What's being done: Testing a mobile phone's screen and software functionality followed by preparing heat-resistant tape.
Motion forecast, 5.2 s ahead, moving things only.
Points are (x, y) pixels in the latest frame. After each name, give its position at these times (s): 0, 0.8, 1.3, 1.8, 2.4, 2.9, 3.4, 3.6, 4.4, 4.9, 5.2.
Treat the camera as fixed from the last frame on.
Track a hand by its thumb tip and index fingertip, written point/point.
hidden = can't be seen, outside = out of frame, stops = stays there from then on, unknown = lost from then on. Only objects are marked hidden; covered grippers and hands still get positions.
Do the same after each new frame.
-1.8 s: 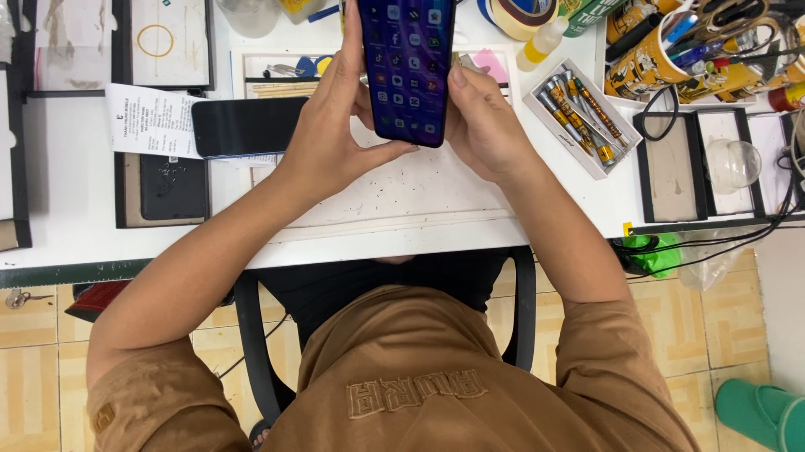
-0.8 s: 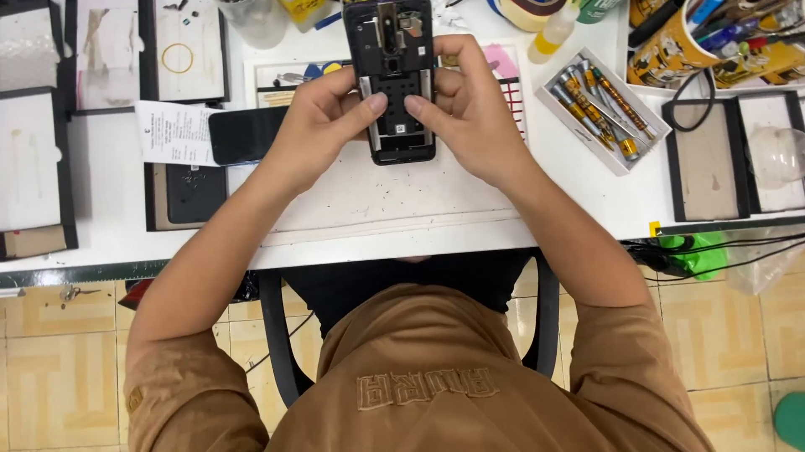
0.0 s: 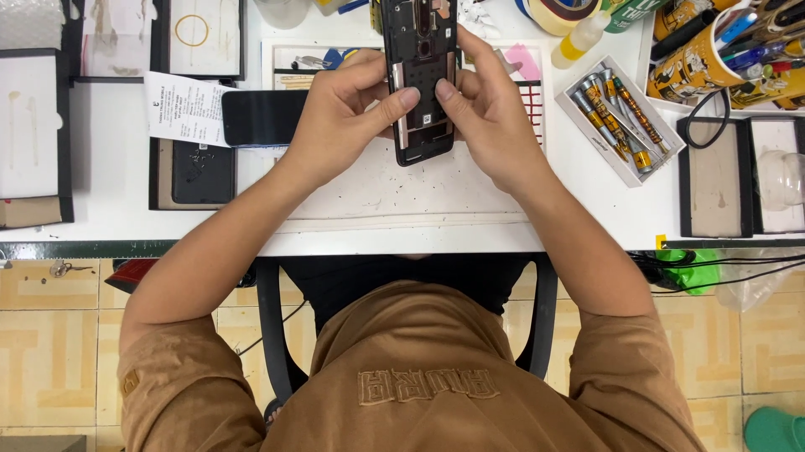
smartphone with back cover removed: (420, 75) (402, 95) (421, 90) (431, 94) (431, 94) (431, 94) (430, 94) (430, 94) (429, 95) (430, 93) (405, 101)
left hand: (412, 96)/(422, 67) (380, 65)/(361, 22) (366, 52)/(368, 19) (370, 64)/(379, 12) (372, 62)/(377, 10) (372, 62)/(377, 8) (370, 64)/(379, 12) (370, 62)/(379, 9) (370, 64)/(379, 9) (370, 62)/(375, 8) (403, 93)/(374, 24)
right hand: (441, 83)/(449, 27) (438, 85)/(369, 103) (464, 77)/(380, 92) (477, 87)/(391, 104) (476, 85)/(393, 102) (476, 85)/(391, 104) (476, 87)/(391, 102) (474, 87)/(391, 104) (474, 87)/(389, 104) (474, 85)/(389, 105) (441, 93)/(378, 106)

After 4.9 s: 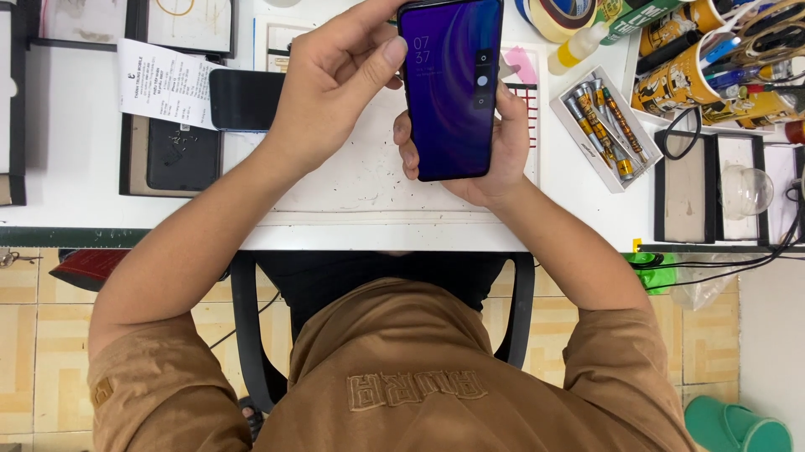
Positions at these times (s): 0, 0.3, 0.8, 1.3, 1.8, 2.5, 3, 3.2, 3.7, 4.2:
smartphone with back cover removed: (452, 88) (424, 94) (409, 102) (422, 93) (430, 77) (443, 113) (438, 136) (432, 140) (423, 149) (423, 149)
amber heat-resistant tape roll: hidden hidden hidden hidden hidden hidden hidden outside (481, 82) (454, 100)
dark blue smartphone: (253, 100) (253, 100) (253, 100) (253, 100) (253, 100) (253, 100) (253, 100) (253, 100) (253, 100) (289, 103)
white paper receipt: (165, 83) (165, 83) (165, 83) (165, 83) (165, 83) (165, 83) (165, 83) (165, 83) (165, 83) (136, 85)
left hand: (399, 50)/outside (432, 86)/(410, 10) (427, 92)/(394, 22) (430, 89)/(398, 10) (426, 96)/(424, 63) (433, 126)/(448, 89) (434, 145)/(441, 115) (429, 149)/(424, 111) (418, 69)/(430, 45) (284, 147)/(301, 65)
right hand: (500, 83)/(405, 97) (461, 88)/(391, 97) (448, 100)/(385, 100) (456, 94)/(401, 109) (470, 71)/(468, 29) outside outside (531, 53)/(532, 44) (537, 47)/(501, 63) (491, 63)/(490, 94)

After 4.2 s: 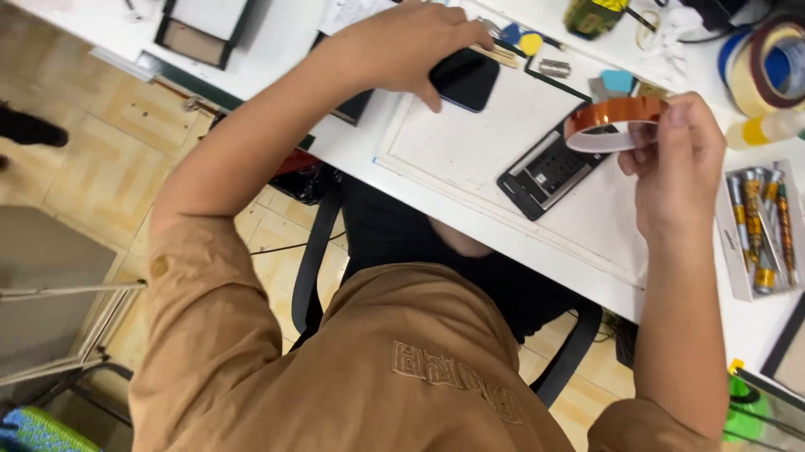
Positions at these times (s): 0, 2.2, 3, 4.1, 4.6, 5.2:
amber heat-resistant tape roll: (616, 124) (441, 71) (509, 85) (396, 140) (295, 98) (451, 31)
dark blue smartphone: (455, 73) outside (523, 7) (353, 48) (239, 32) (279, 27)
white paper receipt: (348, 13) (398, 13) (465, 28) (303, 84) (199, 63) (248, 80)
black box tray with white lining: (211, 15) (211, 15) (262, 47) hidden hidden (280, 31)
right hand: (678, 101)/(657, 133) outside outside (363, 63)/(364, 51) (260, 24)/(295, 45) outside

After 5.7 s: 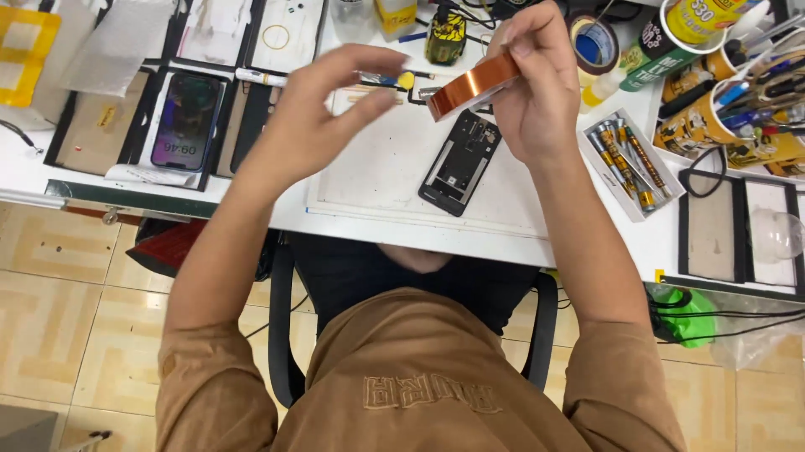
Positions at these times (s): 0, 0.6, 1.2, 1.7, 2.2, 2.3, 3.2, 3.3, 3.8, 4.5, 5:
amber heat-resistant tape roll: (474, 85) (484, 82) (497, 82) (495, 85) (495, 88) (495, 86) (494, 89) (496, 90) (496, 90) (500, 69) (502, 73)
left hand: (393, 95)/(404, 63) (476, 84)/(478, 84) (480, 106)/(499, 81) (473, 109)/(495, 84) (469, 110)/(491, 84) (469, 107)/(491, 83) (476, 109)/(483, 109) (473, 105)/(486, 104) (471, 110)/(484, 107) (474, 96)/(453, 75) (467, 90)/(465, 82)
right hand: (515, 41)/(512, 43) (498, 61)/(479, 68) (528, 53)/(491, 64) (528, 57)/(473, 70) (520, 62)/(483, 65) (519, 62)/(484, 66) (504, 79)/(500, 70) (507, 78)/(503, 68) (511, 83)/(509, 76) (512, 100)/(515, 102) (483, 115)/(498, 119)

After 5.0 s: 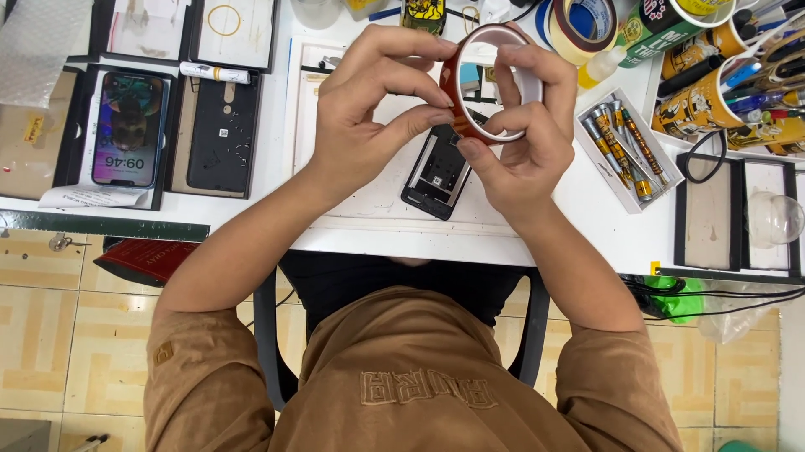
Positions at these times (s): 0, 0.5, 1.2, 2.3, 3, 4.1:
amber heat-resistant tape roll: (492, 83) (459, 79) (448, 85) (480, 82) (486, 92) (475, 114)
left hand: (450, 108)/(447, 98) (416, 70)/(419, 73) (422, 92)/(411, 78) (451, 117)/(451, 91) (433, 127)/(449, 116) (441, 137)/(444, 130)
right hand: (471, 133)/(487, 133) (439, 130)/(447, 128) (431, 138)/(445, 137) (445, 139)/(454, 126) (436, 136)/(457, 127) (513, 147)/(560, 160)

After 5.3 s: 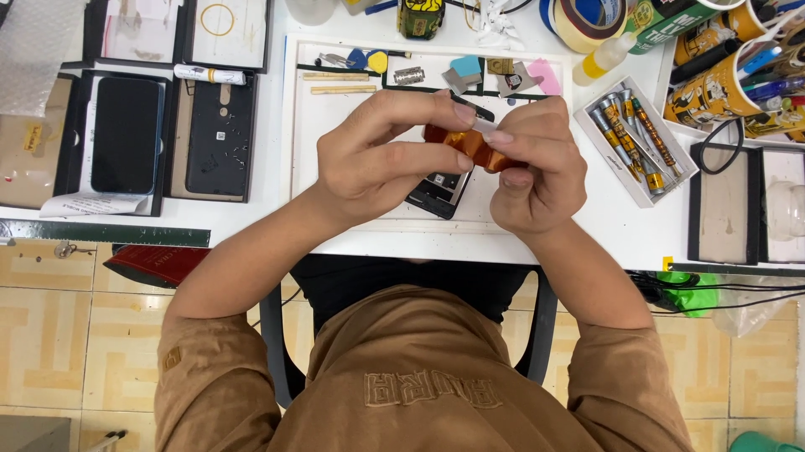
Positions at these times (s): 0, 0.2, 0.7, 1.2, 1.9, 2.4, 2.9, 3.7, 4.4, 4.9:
amber heat-resistant tape roll: (475, 142) (474, 139) (469, 143) (471, 149) (473, 140) (475, 140) (483, 134) (479, 116) (470, 125) (483, 119)
left hand: (442, 144)/(468, 155) (446, 137)/(462, 146) (469, 178)/(459, 132) (450, 161)/(460, 155) (456, 143)/(460, 146) (444, 140)/(451, 146) (445, 132)/(447, 139) (459, 117)/(463, 93) (454, 99)/(454, 106) (461, 158)/(454, 15)
right hand: (520, 171)/(498, 141) (513, 171)/(497, 140) (512, 167)/(487, 132) (514, 168)/(487, 136) (518, 162)/(489, 132) (509, 172)/(491, 135) (507, 165)/(487, 127) (499, 119)/(480, 85) (504, 91)/(473, 75) (535, 72)/(487, 68)

